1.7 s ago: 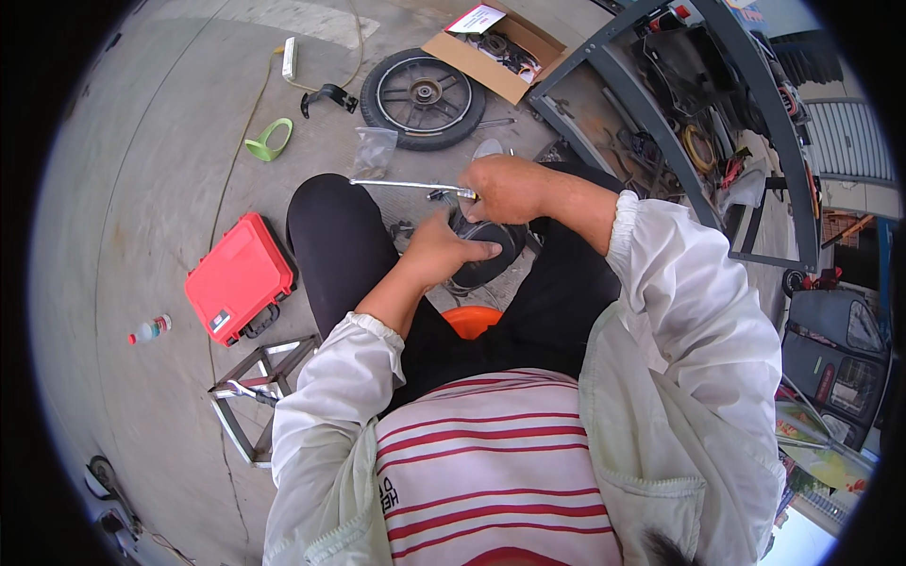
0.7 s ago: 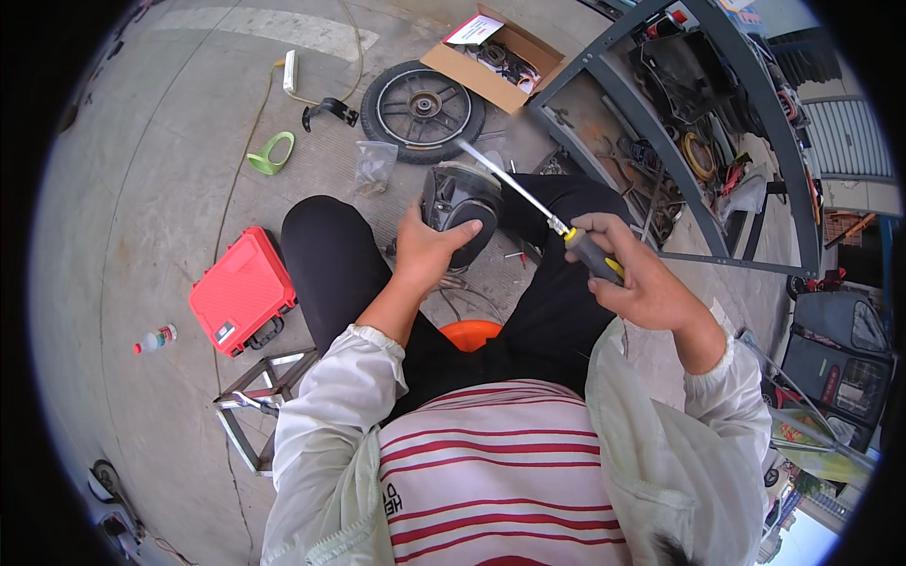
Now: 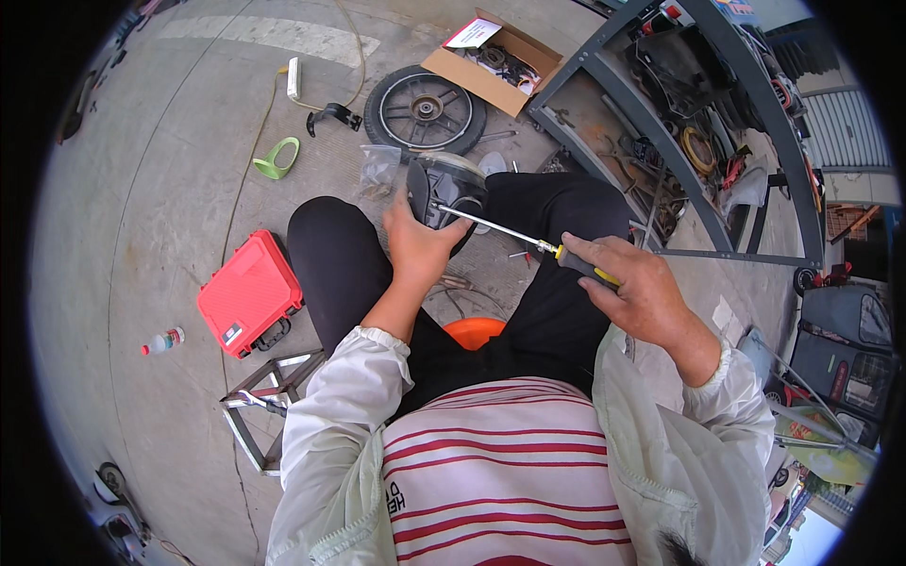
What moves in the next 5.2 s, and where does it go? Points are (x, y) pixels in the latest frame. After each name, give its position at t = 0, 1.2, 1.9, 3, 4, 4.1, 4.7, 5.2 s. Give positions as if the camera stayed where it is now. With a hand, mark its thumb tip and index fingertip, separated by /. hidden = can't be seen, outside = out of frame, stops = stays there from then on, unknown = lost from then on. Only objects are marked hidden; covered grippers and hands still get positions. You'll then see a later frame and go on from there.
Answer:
black scooter headlight assembly: (444, 195) (429, 190) (408, 186) (406, 188) stops
gray and yellow screwdriver: (541, 245) (529, 239) (517, 237) stops
left hand: (466, 220)/(407, 184) (453, 219)/(387, 183) (437, 217)/(365, 184) (434, 221)/(362, 185) stops
right hand: (594, 286)/(571, 237) (590, 276)/(592, 241) (596, 256)/(592, 239) (598, 256)/(592, 247) (599, 243)/(587, 239) (596, 245)/(584, 244) stops

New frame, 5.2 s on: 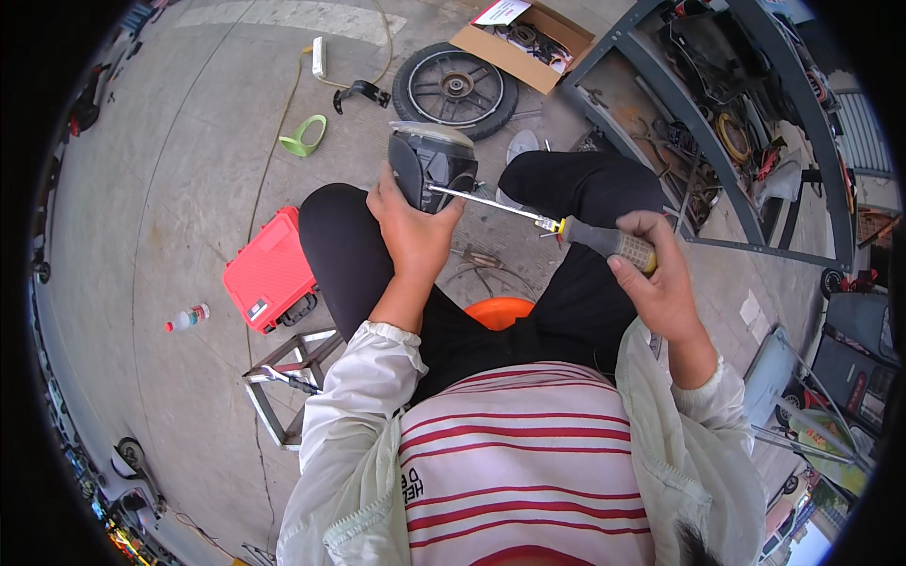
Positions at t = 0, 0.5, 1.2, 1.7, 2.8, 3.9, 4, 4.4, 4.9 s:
black scooter headlight assembly: (430, 166) (434, 168) (432, 164) (430, 163) (416, 161) (408, 131) (414, 134) (454, 150) (511, 203)
gray and yellow screwdriver: (545, 222) (543, 232) (542, 234) (538, 238) (531, 235) (564, 172) (540, 163) (569, 143) (592, 128)
left hand: (458, 200)/(384, 164) (460, 203)/(386, 161) (459, 199)/(384, 156) (457, 198)/(382, 156) (448, 195)/(368, 158) (366, 160)/(416, 131) (375, 168)/(431, 135) (454, 210)/(465, 163) (476, 267)/(457, 149)
right hand: (630, 233)/(619, 226) (601, 262)/(604, 254) (584, 266)/(593, 251) (576, 268)/(585, 269) (569, 268)/(587, 265) (514, 234)/(522, 215) (486, 220)/(497, 200) (512, 195)/(515, 176) (577, 204)/(566, 174)

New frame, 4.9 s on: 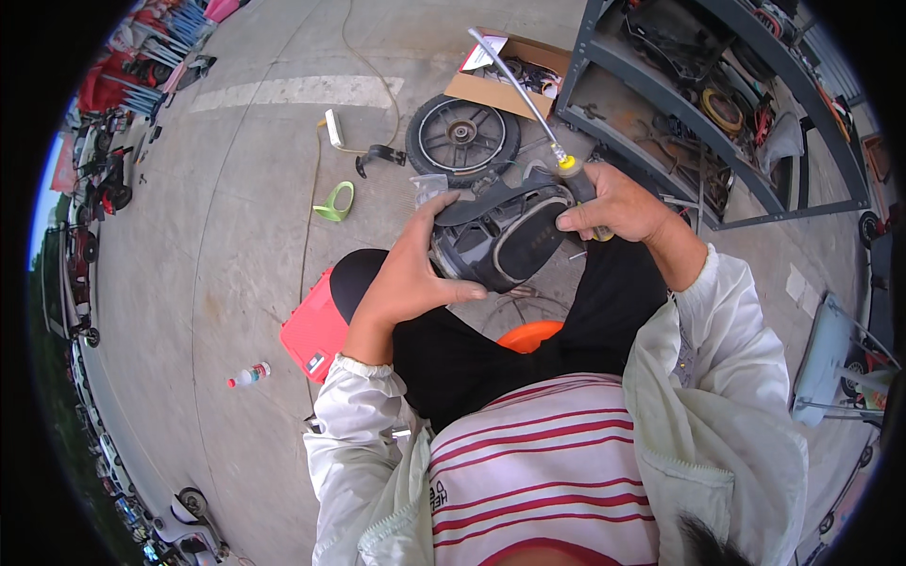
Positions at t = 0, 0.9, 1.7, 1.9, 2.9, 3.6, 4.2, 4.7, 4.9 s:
black scooter headlight assembly: (503, 233) (404, 198) (272, 219) (272, 215) (441, 205) (477, 266) (487, 277) (493, 281) (501, 282)
gray and yellow screwdriver: (558, 150) (447, 110) (444, 258) (444, 266) (526, 163) (459, 256) (456, 281) stops
left hand: (482, 294)/(450, 197) (379, 215)/(403, 202) (263, 227)/(291, 211) (265, 221)/(295, 214) (443, 216)/(420, 218) (502, 283)/(455, 261) (503, 289)/(458, 271) (507, 296)/(464, 274) (512, 299)/(472, 273)
right hand: (558, 221)/(549, 197) (443, 138)/(445, 154) (457, 268)/(460, 262) (455, 275)/(460, 269) (505, 193)/(506, 192) (486, 269)/(487, 251) (490, 266)/(481, 255) (494, 271)/(482, 259) (496, 276)/(480, 260)

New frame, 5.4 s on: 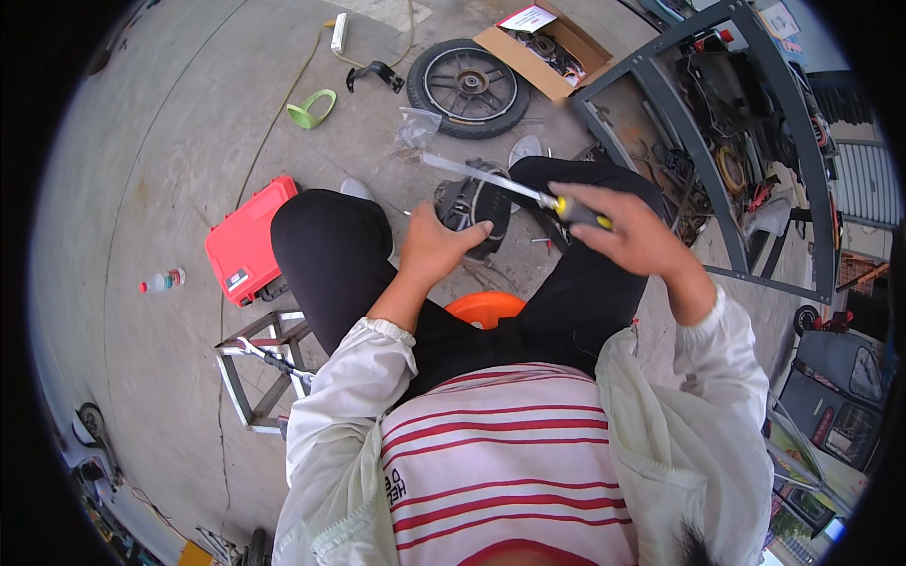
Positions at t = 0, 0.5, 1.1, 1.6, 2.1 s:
black scooter headlight assembly: (473, 208) (456, 190) (454, 190) stops
gray and yellow screwdriver: (542, 200) (556, 236) (550, 237) stops
left hand: (486, 227)/(443, 213) (474, 214)/(416, 197) (470, 217)/(414, 195) stops
right hand: (580, 232)/(560, 188) (598, 278)/(580, 235) (595, 280)/(574, 235) (601, 271)/(571, 234) (595, 278)/(588, 242)

